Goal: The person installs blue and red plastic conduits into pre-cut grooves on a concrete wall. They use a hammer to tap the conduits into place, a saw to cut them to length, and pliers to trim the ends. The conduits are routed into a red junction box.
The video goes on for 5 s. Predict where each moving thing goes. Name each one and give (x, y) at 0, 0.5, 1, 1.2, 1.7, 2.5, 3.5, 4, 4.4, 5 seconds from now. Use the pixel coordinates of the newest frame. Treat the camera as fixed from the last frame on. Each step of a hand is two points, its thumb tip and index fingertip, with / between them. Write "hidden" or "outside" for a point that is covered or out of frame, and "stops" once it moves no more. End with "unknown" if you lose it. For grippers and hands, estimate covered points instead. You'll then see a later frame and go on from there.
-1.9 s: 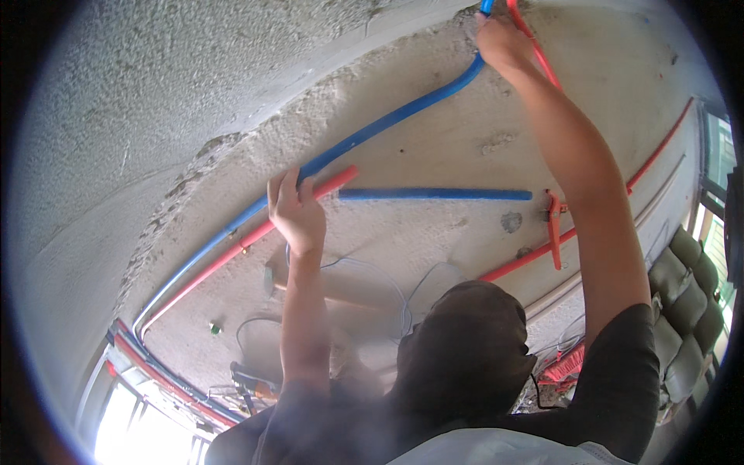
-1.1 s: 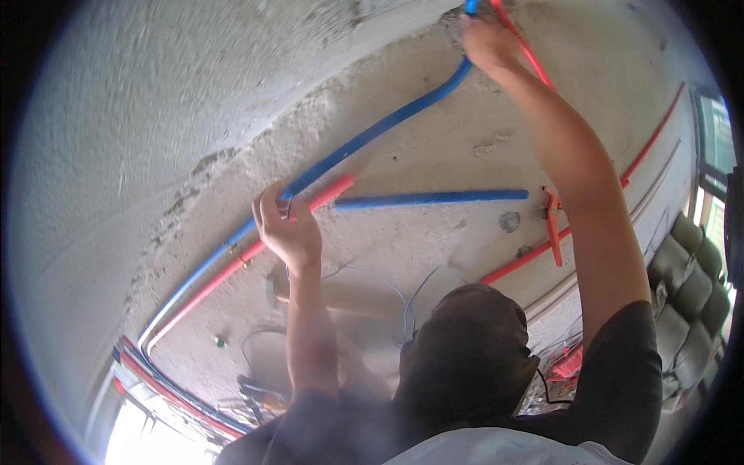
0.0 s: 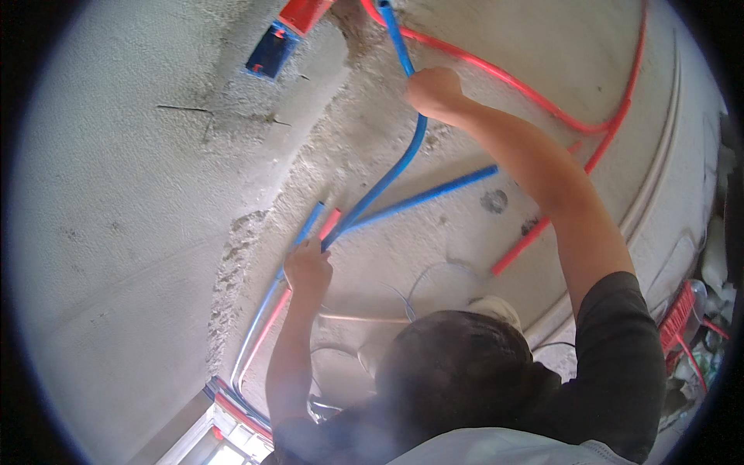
bent blue conduit: (416, 139) (538, 16) (662, 84) (585, 294) (477, 389) (473, 389) (498, 363) (505, 356) (514, 278) (542, 51)
bending spring with blue pull wire: (416, 282) (513, 297) (643, 388) (623, 416) (646, 341) (593, 288) (596, 287) (583, 277) (588, 370) (470, 327)
left hand: (329, 254)/(320, 246) (465, 249)/(446, 239) (110, 60)/(370, 21) (431, 451)/(481, 260) (443, 403)/(445, 399) (456, 416)/(458, 416) (487, 379)/(485, 373) (489, 383)/(491, 368) (387, 288)/(447, 289) (461, 243)/(438, 250)
right hand: (421, 92)/(423, 94) (521, 34)/(509, 28) (680, 264)/(652, 274) (643, 321)/(623, 320) (613, 359)/(619, 350) (609, 372)/(615, 370) (584, 381)/(567, 376) (575, 380)/(555, 363) (610, 313)/(589, 323) (550, 65)/(526, 72)

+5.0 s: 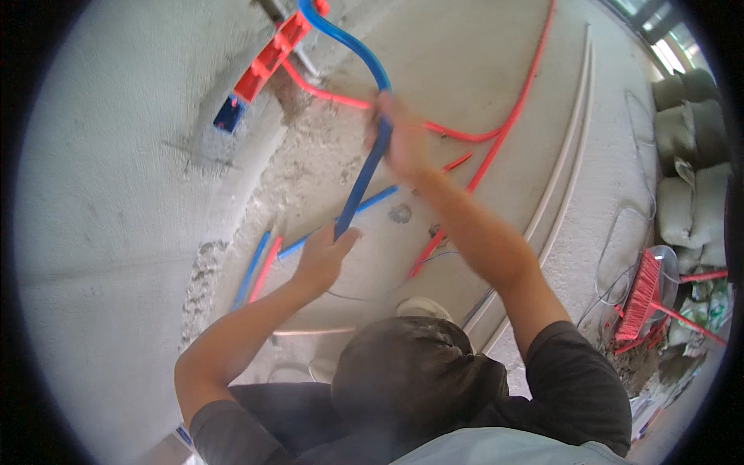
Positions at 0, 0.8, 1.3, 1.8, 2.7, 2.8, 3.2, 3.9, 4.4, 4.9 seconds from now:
bent blue conduit: (382, 84) (340, 158) (333, 155) (322, 161) (321, 160) (322, 161) (322, 160) (318, 155) stops
bending spring with blue pull wire: (372, 298) (365, 278) (364, 270) (351, 261) stops
left hand: (356, 233)/(344, 244) (291, 249)/(281, 255) (285, 240)/(276, 246) (279, 234)/(267, 237) (288, 229)/(281, 229) (289, 228)/(281, 230) (299, 224)/(287, 233) (289, 227)/(279, 231) (275, 235)/(266, 232) (278, 236)/(270, 233)
right hand: (385, 90)/(373, 101) (326, 131)/(329, 124) (319, 121)/(324, 115) (312, 115)/(316, 108) (330, 157)/(318, 141) (331, 161)/(320, 144) (328, 167)/(322, 146) (320, 161)/(314, 137) (310, 119)/(312, 116) (307, 115)/(312, 117)

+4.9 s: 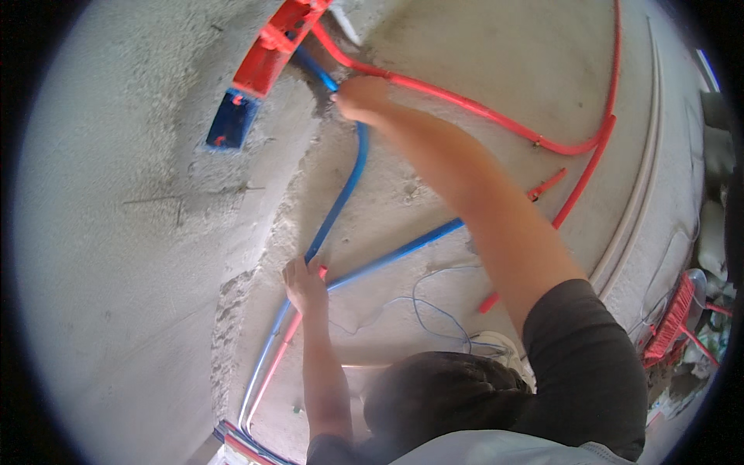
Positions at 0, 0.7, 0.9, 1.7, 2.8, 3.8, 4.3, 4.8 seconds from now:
bent blue conduit: (362, 153) (364, 163) (366, 159) (371, 168) (361, 163) (361, 163) (353, 164) (359, 162)
left hand: (314, 260)/(304, 256) (316, 267)/(305, 262) (311, 269)/(300, 262) (316, 279)/(301, 274) (324, 254)/(315, 255) (340, 264)/(327, 261) (316, 256)/(305, 256) (316, 265)/(305, 259)
right hand: (342, 99)/(347, 101) (339, 95)/(351, 97) (338, 87)/(357, 83) (354, 78)/(373, 80) (375, 161)/(363, 139) (370, 166)/(362, 143) (341, 108)/(348, 84) (343, 101)/(350, 101)

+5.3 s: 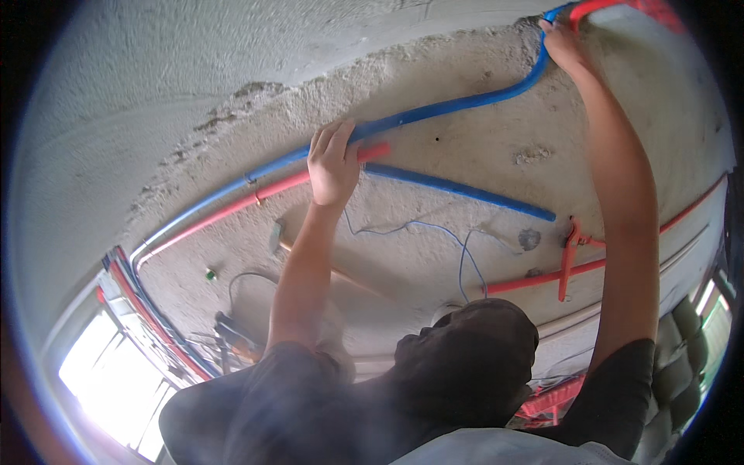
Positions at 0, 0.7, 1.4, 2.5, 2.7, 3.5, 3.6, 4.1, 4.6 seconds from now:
bent blue conduit: (494, 96) (493, 101) (467, 90) (444, 73) (425, 82) (442, 78) (460, 75) (500, 157) (473, 302)
bending spring with blue pull wire: (424, 223) (382, 230) (208, 242) (356, 270) (437, 280) (437, 280) (437, 280) (437, 280) hidden
left hand: (353, 141)/(350, 122) (324, 163)/(323, 159) (178, 286)/(167, 277) (361, 126)/(351, 105) (355, 123)/(347, 104) (356, 126)/(346, 102) (368, 127)/(352, 99) (366, 225)/(373, 205) (543, 237)/(531, 217)
right hand: (540, 23)/(541, 24) (538, 28)/(542, 35) (522, 32)/(524, 27) (497, 19)/(494, 15) (490, 22)/(487, 18) (500, 21)/(495, 17) (507, 24)/(501, 20) (519, 101)/(514, 97) (523, 252)/(562, 227)

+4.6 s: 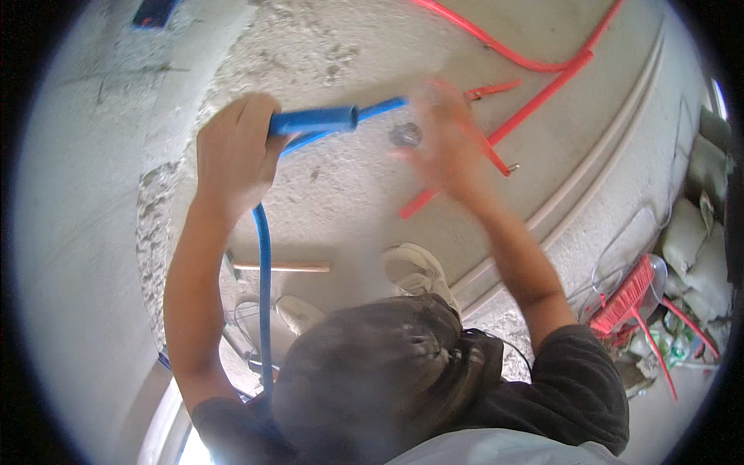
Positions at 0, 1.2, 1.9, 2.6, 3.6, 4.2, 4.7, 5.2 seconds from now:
bent blue conduit: (260, 221) (167, 288) (177, 286) (180, 289) (180, 314) (184, 309) (192, 308) (184, 310)
red pipe cutter: (474, 116) (297, 14) (313, 29) (302, 31) (311, 28) (319, 23) (317, 46) (295, 46)
left hand: (304, 123)/(270, 120) (159, 29)/outside (174, 24)/outside (172, 36)/outside (177, 56)/outside (192, 58)/outside (197, 56)/(177, 1) (178, 72)/(163, 19)
right hand: (395, 152)/(410, 99) (272, 132)/(286, 53) (284, 132)/(305, 49) (279, 131)/(298, 46) (275, 101)/(275, 15) (273, 80)/(267, 2) (288, 133)/(301, 52) (271, 132)/(280, 53)

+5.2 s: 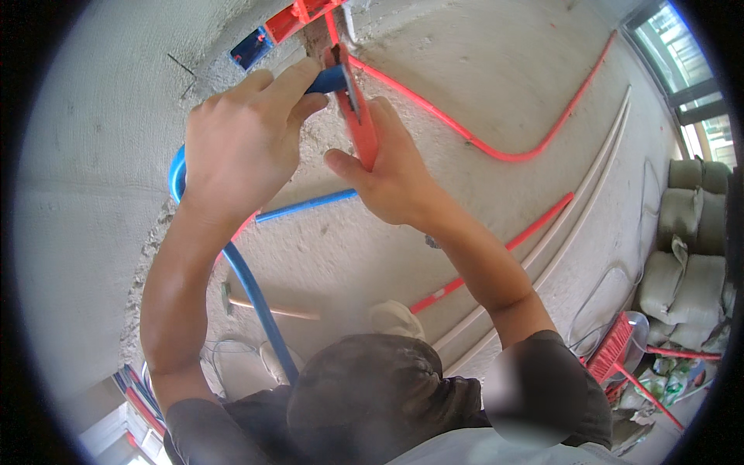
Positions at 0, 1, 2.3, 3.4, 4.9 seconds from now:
bent blue conduit: (231, 253) (241, 250) (241, 248) (247, 237) (250, 254)
red pipe cutter: (358, 116) (325, 114) (326, 124) (335, 117) (319, 119)
left hand: (304, 103)/(309, 71) (288, 104)/(301, 67) (288, 109)/(293, 80) (299, 104)/(302, 77) (285, 102)/(303, 64)
right hand: (333, 160)/(346, 119) (316, 161)/(332, 118) (311, 179)/(330, 140) (325, 163)/(335, 103) (310, 172)/(338, 144)

